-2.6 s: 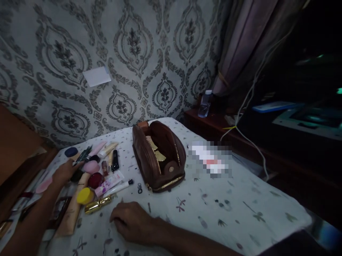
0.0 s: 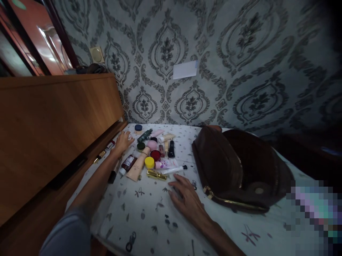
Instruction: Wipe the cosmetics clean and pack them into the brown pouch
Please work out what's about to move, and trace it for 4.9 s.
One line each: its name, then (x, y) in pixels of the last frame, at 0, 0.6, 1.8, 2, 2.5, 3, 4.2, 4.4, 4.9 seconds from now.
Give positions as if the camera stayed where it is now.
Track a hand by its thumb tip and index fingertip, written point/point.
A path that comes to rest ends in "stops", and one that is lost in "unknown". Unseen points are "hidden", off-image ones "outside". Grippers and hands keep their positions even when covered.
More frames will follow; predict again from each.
crumpled white wipe: hidden hidden (156, 189) (153, 191) (151, 207) (153, 217) (148, 193) (148, 194) (152, 195)
left hand: (135, 139)/(132, 134) (166, 186)/(168, 178) (160, 206)/(163, 181) (159, 203)/(155, 182) (154, 210)/(148, 205) (138, 220)/(158, 208) (153, 197)/(150, 182) (156, 205)/(150, 186) (155, 204)/(153, 184)
right hand: (171, 191)/(168, 185) (170, 203)/(163, 182) (158, 205)/(162, 183) (158, 205)/(161, 184) (159, 207)/(162, 186) (161, 208)/(161, 186) (158, 213)/(160, 183) (158, 213)/(159, 183) (161, 227)/(161, 189)

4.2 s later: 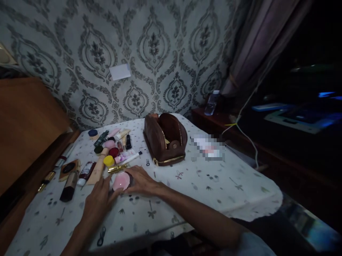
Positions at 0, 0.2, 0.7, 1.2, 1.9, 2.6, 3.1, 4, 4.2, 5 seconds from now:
round pink-lidded compact: (121, 182) (122, 183) (126, 185) (127, 175) (119, 187) (125, 172) (124, 172) (122, 186) (123, 187) (122, 184)
crumpled white wipe: (111, 186) (112, 187) (115, 186) (126, 186) (112, 175) (119, 173) (114, 177) (117, 185) (118, 187) (109, 184)
left hand: (116, 186)/(112, 176) (120, 191)/(113, 180) (119, 191)/(116, 177) (124, 184)/(124, 172) (111, 166)/(118, 167) (117, 174)/(122, 165) (115, 180)/(113, 172) (117, 187)/(115, 180) (121, 188)/(121, 182) (110, 185)/(110, 181)
right hand: (122, 196)/(120, 172) (122, 196)/(119, 172) (125, 204)/(121, 177) (123, 186)/(122, 168) (124, 200)/(118, 177) (126, 177)/(123, 164) (124, 181)/(123, 162) (123, 198)/(117, 178) (125, 201)/(115, 172) (124, 196)/(117, 171)

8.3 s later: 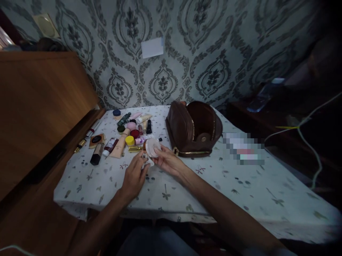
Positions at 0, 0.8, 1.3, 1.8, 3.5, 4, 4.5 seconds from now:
round pink-lidded compact: (152, 148) (196, 132) (211, 102) hidden (185, 116) hidden hidden
crumpled white wipe: (148, 161) (165, 136) hidden hidden hidden hidden hidden
left hand: (147, 164)/(149, 160) (166, 135)/(172, 130) (183, 124)/(193, 120) (182, 127)/(194, 121) (178, 131)/(193, 120) stops
right hand: (153, 149)/(151, 144) (203, 134)/(193, 122) (209, 109)/(209, 95) (201, 116)/(190, 111) (179, 106)/(179, 106) (186, 123)/(180, 121) (188, 118)/(186, 118)

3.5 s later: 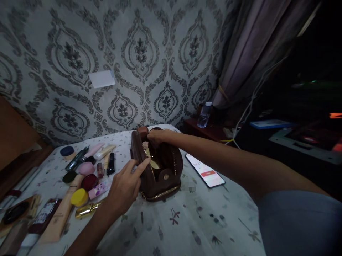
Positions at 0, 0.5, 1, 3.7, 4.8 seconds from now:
crumpled white wipe: hidden hidden hidden outside (94, 224)
square gold and black compact: (17, 213) (17, 213) (17, 213) (10, 197) (98, 246)
left hand: (135, 175)/(149, 158) (134, 174)/(148, 158) (134, 175)/(148, 157) (3, 217)/(14, 192) (85, 236)/(95, 210)
right hand: (138, 137)/(138, 135) (149, 153)/(144, 150) (148, 148)/(147, 147) (77, 240)/(75, 235) outside/(94, 221)

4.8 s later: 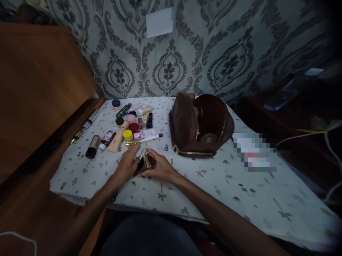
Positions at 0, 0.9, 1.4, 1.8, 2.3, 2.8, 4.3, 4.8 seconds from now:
crumpled white wipe: (142, 152) (139, 154) (134, 164) (137, 168) (139, 165) (130, 175) (128, 159) (134, 162)
square gold and black compact: (143, 164) (150, 156) (146, 160) (146, 163) (144, 163) (137, 163) (138, 165) (142, 156)
left hand: (137, 156)/(143, 145) (138, 157)/(140, 145) (131, 171)/(135, 159) (130, 173)/(138, 160) (131, 181)/(143, 177) (120, 177)/(131, 173) (127, 157)/(132, 152) (134, 159)/(137, 150)
right hand: (141, 175)/(141, 151) (143, 174)/(146, 151) (144, 175)/(144, 147) (144, 174)/(144, 146) (145, 175)/(143, 148) (144, 167)/(145, 150) (143, 171)/(141, 152) (148, 158)/(151, 149)

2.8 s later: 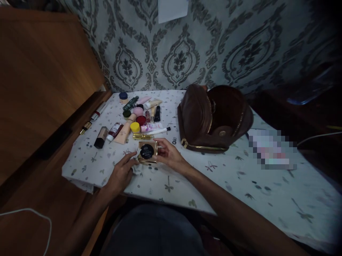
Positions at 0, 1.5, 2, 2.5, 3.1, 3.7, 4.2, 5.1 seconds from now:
crumpled white wipe: (137, 166) (136, 150) (142, 152) (150, 146) (155, 150) (147, 147) (162, 145) (155, 140)
square gold and black compact: (148, 151) (148, 154) (154, 144) (159, 152) (164, 146) (156, 149) (166, 152) (160, 146)
left hand: (127, 167)/(138, 164) (135, 148)/(139, 144) (142, 150)/(144, 141) (146, 145)/(148, 136) (150, 153)/(156, 143) (146, 142)/(149, 135) (156, 158)/(166, 152) (149, 145)/(154, 140)
right hand: (152, 158)/(153, 141) (151, 162)/(149, 144) (157, 149)/(159, 141) (159, 148)/(158, 136) (163, 141)/(162, 141) (159, 150)/(156, 142) (164, 144)/(161, 142) (168, 147)/(160, 144)

